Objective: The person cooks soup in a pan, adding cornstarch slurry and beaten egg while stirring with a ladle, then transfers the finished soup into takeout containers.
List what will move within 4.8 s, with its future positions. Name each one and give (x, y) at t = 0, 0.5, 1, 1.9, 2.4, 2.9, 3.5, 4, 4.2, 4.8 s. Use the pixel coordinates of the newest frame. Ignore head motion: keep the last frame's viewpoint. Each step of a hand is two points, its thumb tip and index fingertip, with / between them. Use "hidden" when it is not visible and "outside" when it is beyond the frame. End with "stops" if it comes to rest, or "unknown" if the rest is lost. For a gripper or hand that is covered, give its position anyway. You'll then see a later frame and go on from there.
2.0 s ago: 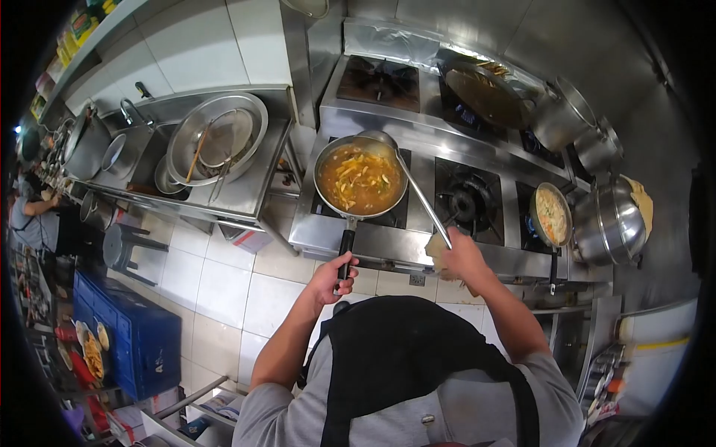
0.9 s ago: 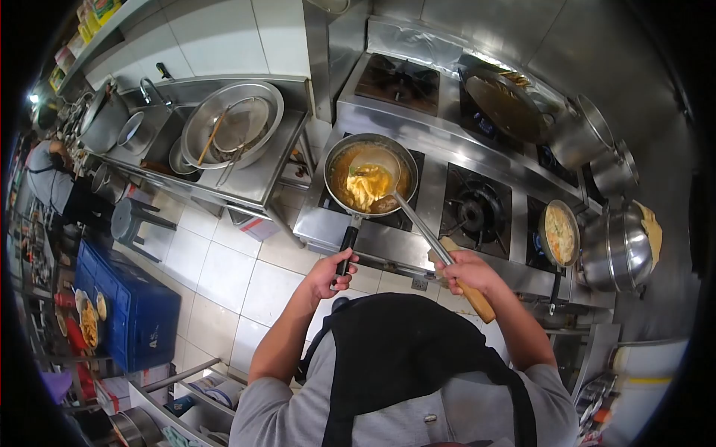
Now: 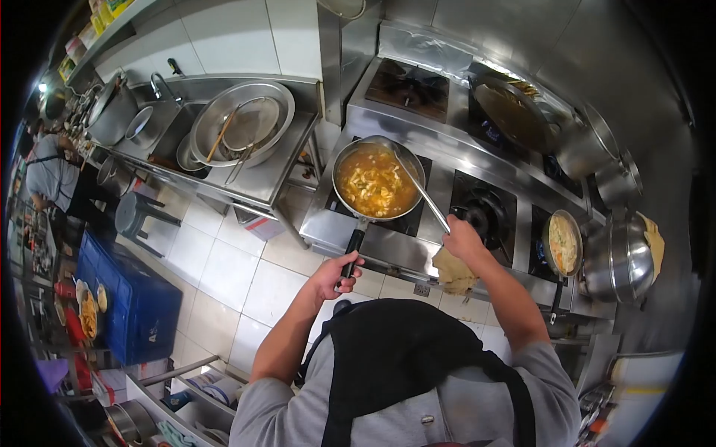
metal pan with black handle: (378, 179) (378, 179) (378, 177) (376, 177) (366, 187) (329, 261) (243, 346) (205, 379) (193, 394) outside
long steel ladle with wooden handle: (425, 196) (411, 217) (440, 216) (416, 233) (426, 225) (396, 235) (320, 347) (240, 356) (208, 356) (171, 419)
left hand: (353, 252)/(361, 263) (350, 250)/(359, 262) (354, 250)/(357, 262) (360, 254)/(358, 262) (358, 284)/(347, 283) (372, 359)/(363, 361) (324, 399)/(320, 406) (291, 429)/(289, 434) (282, 436)/(281, 438) outside
right hand: (450, 235)/(452, 227) (458, 258)/(456, 249) (471, 272)/(475, 264) (427, 270)/(430, 270) (448, 288)/(452, 282) (452, 269)/(453, 259) (375, 360)/(369, 358) (311, 372)/(307, 363) (275, 367)/(267, 355) (186, 390)/(185, 390)

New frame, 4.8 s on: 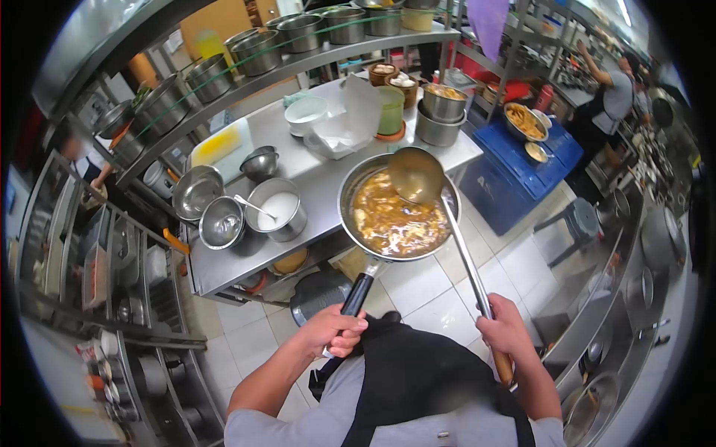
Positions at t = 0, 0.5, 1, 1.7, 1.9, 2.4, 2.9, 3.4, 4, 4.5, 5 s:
metal pan with black handle: (398, 208) (297, 128) (269, 101) (281, 84) (282, 82) (285, 76) (289, 78) (283, 80) (277, 81) (269, 85) (265, 108)
long steel ladle with wooden handle: (463, 250) (352, 152) (328, 111) (339, 81) (338, 81) (339, 81) (344, 78) (343, 80) (331, 79) (347, 65) (334, 126)
left hand: (365, 324)/(359, 320) (306, 211)/(302, 212) (281, 155)/(276, 158) (279, 122)/(275, 124) (277, 120)/(273, 122) (282, 118)/(277, 119) (286, 124)/(280, 125) (281, 125)/(276, 126) (277, 124)/(272, 128) (274, 127)/(269, 130) (271, 174)/(267, 178)
right hand: (484, 319)/(483, 311) (386, 187)/(389, 184) (354, 131)/(357, 130) (350, 88)/(351, 89) (349, 90)/(351, 91) (351, 90)/(353, 91) (362, 90)/(360, 88) (365, 83)/(362, 78) (354, 79)/(352, 78) (366, 70)/(364, 69) (376, 150)/(374, 151)

